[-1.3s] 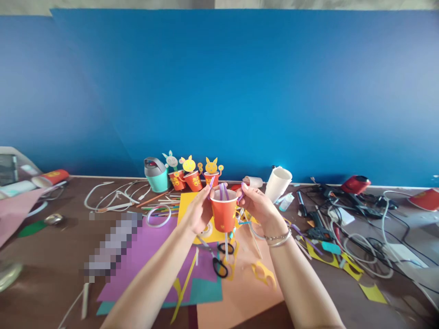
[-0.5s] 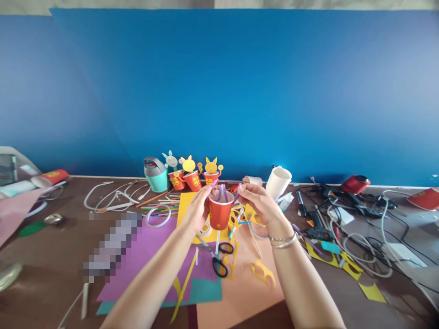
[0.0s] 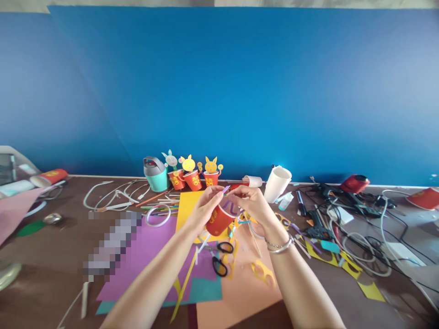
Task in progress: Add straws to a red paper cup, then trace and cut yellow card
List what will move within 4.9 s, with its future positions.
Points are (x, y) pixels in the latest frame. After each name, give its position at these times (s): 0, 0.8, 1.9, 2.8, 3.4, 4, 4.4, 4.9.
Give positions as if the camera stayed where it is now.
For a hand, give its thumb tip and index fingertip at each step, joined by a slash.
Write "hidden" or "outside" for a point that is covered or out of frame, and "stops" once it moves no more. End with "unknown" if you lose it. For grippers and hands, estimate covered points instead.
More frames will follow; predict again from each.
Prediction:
red paper cup with purple straws: (220, 218) (227, 221) (222, 203) (228, 209) (228, 205) (223, 204) (217, 201) (201, 200)
left hand: (221, 193)/(224, 190) (236, 226)/(236, 208) (232, 209)/(221, 189) (236, 218)/(230, 194) (236, 210)/(225, 190) (232, 202)/(224, 189) (223, 195)/(218, 188) (208, 196)/(204, 192)
right hand: (227, 195)/(226, 195) (234, 209)/(235, 201) (240, 189)/(244, 197) (237, 188)/(234, 188) (238, 186)/(237, 182) (235, 187)/(237, 193) (237, 182)/(233, 185) (239, 189)/(236, 191)

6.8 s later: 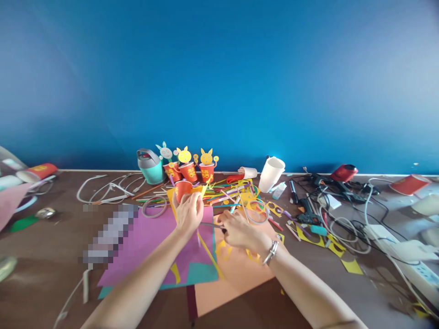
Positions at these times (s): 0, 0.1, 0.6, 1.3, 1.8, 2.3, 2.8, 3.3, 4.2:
yellow card sheet: (195, 193) (196, 192) (194, 191) (194, 192) (194, 192) (190, 189) (191, 189) (190, 189) (209, 202)
black-handled scissors: (221, 226) (229, 218) (248, 212) stops
small yellow card scrap: hidden hidden hidden hidden (219, 217) (215, 215) (213, 210) (224, 193) hidden
left hand: (200, 199)/(202, 195) (198, 198)/(200, 193) (201, 200)/(204, 199) (202, 201)/(206, 200) (202, 201)/(206, 200) (197, 197)/(201, 195) (198, 197)/(201, 195) (198, 197)/(202, 196) (220, 215)/(223, 216)
right hand: (230, 232)/(219, 225) (239, 224)/(231, 220) (219, 218)/(219, 218) (228, 211)/(222, 206) (220, 217)/(223, 215) (212, 209)/(213, 213) (211, 209)/(212, 211) (223, 194)/(221, 198) (236, 205)/(237, 191)

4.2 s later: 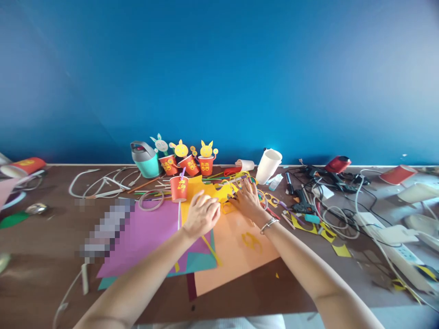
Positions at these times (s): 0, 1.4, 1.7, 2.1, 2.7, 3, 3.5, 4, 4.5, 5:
yellow card sheet: (207, 195) (213, 219) (205, 211) stops
small clear tape roll: hidden (203, 223) (204, 222) (223, 219) (222, 219) (227, 224) (228, 226) (228, 227) (228, 227) (224, 216)
left hand: (217, 207)/(221, 207) (204, 210)/(211, 202) (204, 231)/(206, 216) (225, 228)/(226, 208) (226, 225)/(224, 214) (231, 234)/(231, 219) (232, 234)/(230, 220) (231, 235)/(230, 222) (231, 235)/(230, 221) (227, 223)/(228, 206)
right hand: (234, 197)/(234, 183) (245, 186)/(241, 184) (247, 184)/(242, 188) (233, 210)/(234, 204) (245, 197)/(240, 194) (238, 183)/(232, 177) (234, 200)/(232, 202) (245, 179)/(241, 176) (238, 183)/(238, 189) (242, 190)/(236, 186)

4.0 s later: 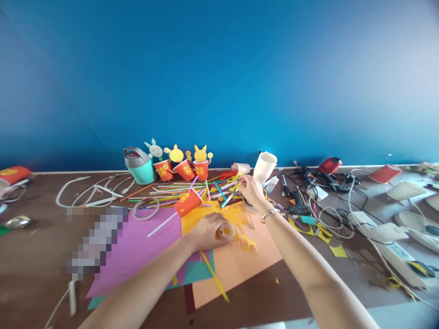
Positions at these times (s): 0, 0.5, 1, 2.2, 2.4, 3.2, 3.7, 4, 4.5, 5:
yellow card sheet: (202, 217) (202, 217) (202, 217) (210, 240) stops
small clear tape roll: (226, 232) (225, 232) (222, 221) (228, 222) stops
white marker with pink tip: hidden hidden hidden hidden hidden hidden hidden hidden (228, 176) (233, 162)
left hand: (229, 241)/(228, 227) (229, 241)/(228, 227) (224, 228)/(225, 211) (226, 231)/(224, 214) stops
right hand: (241, 183)/(238, 180) (234, 186)/(234, 192) (239, 194)/(233, 190) (233, 226)/(223, 203) (234, 225)/(223, 203) (271, 193)/(264, 193) (237, 199)/(232, 200) (233, 189)/(229, 190) (227, 185)/(223, 184) (230, 165)/(226, 158)

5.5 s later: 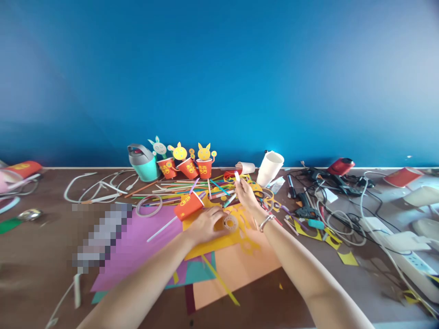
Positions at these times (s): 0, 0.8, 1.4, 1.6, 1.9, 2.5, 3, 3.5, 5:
white marker with teal end: (230, 200) (230, 200) hidden hidden hidden (242, 200) (264, 205) (269, 210) (243, 202)
white marker with pink tip: (237, 177) (225, 184) hidden hidden hidden hidden hidden hidden (222, 178)
left hand: (230, 233)/(229, 217) (230, 232)/(230, 217) (228, 231)/(229, 216) (227, 230)/(231, 217) (226, 230)/(229, 216) (227, 230)/(232, 223) (229, 228)/(235, 227) (226, 230)/(232, 228) (223, 235)/(234, 232)
right hand: (236, 181)/(238, 189) (231, 188)/(226, 185) (226, 196)/(223, 195) (230, 178)/(228, 182) (227, 181)/(225, 184) (239, 187)/(232, 185) (247, 200)/(246, 207) (253, 199)/(250, 209) (235, 206)/(235, 210)

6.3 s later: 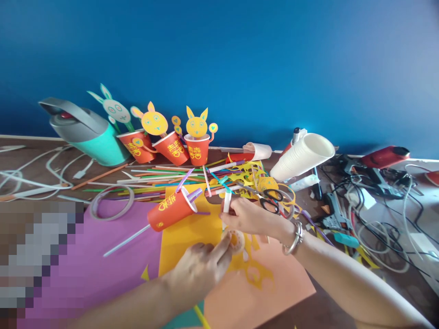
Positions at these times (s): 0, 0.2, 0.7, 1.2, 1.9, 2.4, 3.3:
white marker with teal end: (226, 206) (234, 206) (256, 218) (272, 242) (274, 300) (241, 301) (267, 265)
left hand: (213, 257)/(233, 244) (210, 256)/(235, 244) (213, 252)/(234, 246) (214, 250)/(227, 247) (217, 251)/(235, 245) (223, 252)/(233, 249) (212, 252)/(217, 257)
right hand: (224, 216)/(228, 221) (230, 214)/(233, 219) (245, 220)/(246, 226) (255, 240)/(256, 244) (255, 282)/(251, 285) (235, 282)/(230, 282) (254, 263)/(251, 263)

